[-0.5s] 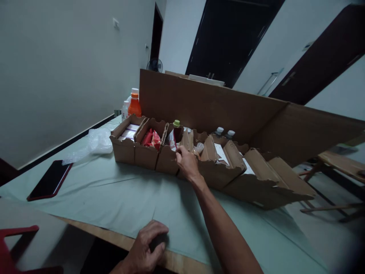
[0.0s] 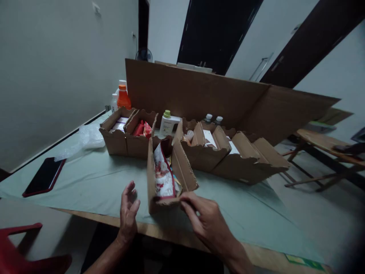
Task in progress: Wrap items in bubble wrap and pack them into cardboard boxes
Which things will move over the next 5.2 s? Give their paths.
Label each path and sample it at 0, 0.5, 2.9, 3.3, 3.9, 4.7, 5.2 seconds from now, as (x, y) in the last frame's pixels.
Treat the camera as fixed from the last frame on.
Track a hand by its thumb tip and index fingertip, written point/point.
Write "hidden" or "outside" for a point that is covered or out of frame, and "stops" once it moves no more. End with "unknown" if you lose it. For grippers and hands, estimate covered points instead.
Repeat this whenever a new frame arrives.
cardboard box with white and red pouches: (168, 175) (180, 197) (207, 170) (207, 170) (207, 170) (205, 174) (202, 168)
bubble wrap sheet: (67, 151) (67, 151) (63, 153) (119, 175) (174, 204) (191, 210) (191, 210)
left hand: (136, 198)/(131, 184) (145, 208)/(141, 191) (85, 153)/(84, 146) (114, 182)/(118, 169) (153, 211)/(158, 214) (174, 190)/(169, 170) (171, 188)/(167, 168)
right hand: (183, 200)/(177, 204) (200, 231)/(202, 209) unknown

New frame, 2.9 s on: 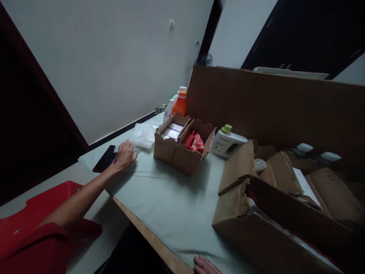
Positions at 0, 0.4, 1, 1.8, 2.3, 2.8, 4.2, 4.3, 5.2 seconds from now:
cardboard box with white and red pouches: (285, 228) (285, 228) (285, 228) (291, 251) (286, 236) (289, 237) stops
bubble wrap sheet: (121, 148) (163, 193) (228, 273) outside outside (223, 267) (188, 244) (188, 242) (188, 234)
left hand: (136, 153)/(136, 146) (158, 200)/(164, 186) (195, 264)/(199, 270) (227, 247)/(221, 210) (220, 238)/(219, 206) (200, 252)/(210, 249) (163, 246)/(179, 234) outside/(183, 256) (169, 243)/(179, 232)

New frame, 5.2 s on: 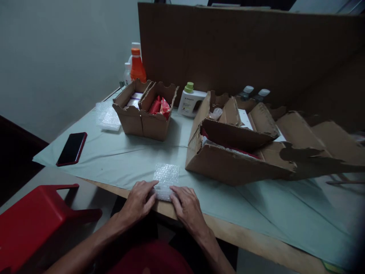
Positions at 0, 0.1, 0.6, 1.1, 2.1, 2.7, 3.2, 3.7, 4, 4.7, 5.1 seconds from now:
cardboard box with white and red pouches: (234, 155) (234, 155) (234, 155) (234, 155) (246, 169) (242, 163) (238, 157) (238, 160) (238, 160) (207, 160) (197, 176)
bubble wrap sheet: (165, 182) (167, 183) (166, 189) (163, 194) hidden (216, 156) (218, 153) (194, 115) stops
left hand: (152, 194)/(159, 183) (154, 189)/(159, 178) (155, 190)/(160, 178) (162, 193)/(155, 174) (216, 172)/(226, 172) (214, 167)/(224, 168) (216, 161)/(226, 159) (206, 157)/(213, 130) (198, 162)/(187, 135) (174, 175)/(164, 148) (163, 166)/(164, 142)

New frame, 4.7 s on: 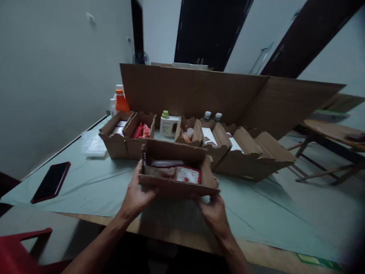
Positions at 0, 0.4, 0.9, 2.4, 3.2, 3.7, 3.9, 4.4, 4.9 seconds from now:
cardboard box with white and red pouches: (177, 170) (172, 186) (170, 176) (164, 140) (166, 132) stops
cardboard box with red snack bags: (140, 135) (140, 135) (140, 135) (140, 135) (139, 135) (138, 162) (158, 180) (167, 179) (184, 166)
left hand: (153, 188)/(144, 165) (144, 182)/(145, 160) (152, 179)/(145, 163) (156, 159)/(155, 156) (145, 198)/(149, 195) (111, 185)/(105, 175) (121, 192)/(118, 177) (142, 187)/(137, 175) (158, 181)/(156, 174)
right hand: (191, 193)/(195, 184) (191, 227)/(201, 208) (181, 197)/(181, 186) (176, 184)/(171, 180) (145, 147)/(144, 134) (149, 173)/(146, 175) (197, 184)/(197, 177) (181, 201)/(184, 191) (196, 191)/(196, 185)

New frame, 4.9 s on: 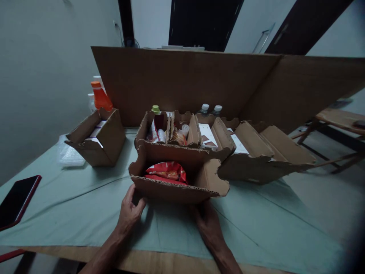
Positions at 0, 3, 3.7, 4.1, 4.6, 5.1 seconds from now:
bubble wrap sheet: (71, 152) (17, 197) (160, 231) (158, 225) (165, 226) (162, 232)
left hand: (145, 196)/(143, 185) outside (120, 219)/(124, 218) (133, 220)/(143, 212) (135, 220)/(141, 215) (134, 217)/(135, 216)

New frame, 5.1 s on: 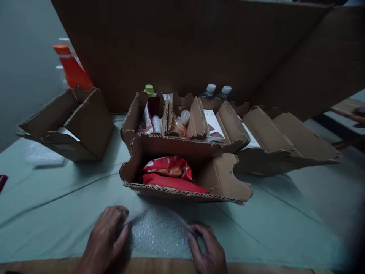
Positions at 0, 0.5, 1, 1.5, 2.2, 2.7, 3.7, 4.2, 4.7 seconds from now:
bubble wrap sheet: (158, 232) (129, 260) outside (99, 262) (105, 246) (107, 241) outside (212, 163) hidden
left hand: (125, 222)/(126, 220) (121, 203)/(132, 187) outside outside outside/(97, 247) (96, 245)/(103, 226) outside/(118, 269) (139, 193)/(134, 173) (141, 196)/(138, 178)
right hand: (190, 234)/(187, 225) outside outside outside (123, 273)/(110, 270) (123, 264)/(115, 252) outside/(141, 267) (219, 161)/(220, 157) (192, 158)/(192, 165)

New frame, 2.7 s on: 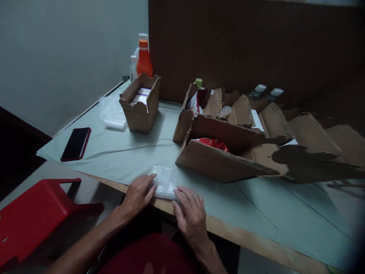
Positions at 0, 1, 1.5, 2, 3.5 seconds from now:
cardboard box with red snack bags: (225, 151) (225, 151) (224, 153) (224, 153) (227, 171)
bubble wrap sheet: (164, 183) (184, 205) (258, 149) hidden (244, 177)
left hand: (154, 185)/(157, 176) (177, 203)/(173, 200) (186, 161)/(182, 146) (185, 164)/(184, 151) (188, 183)/(179, 156)
right hand: (176, 198)/(172, 189) (193, 207)/(189, 203) (267, 146)/(268, 145) (234, 145)/(235, 150) (243, 197)/(241, 196)

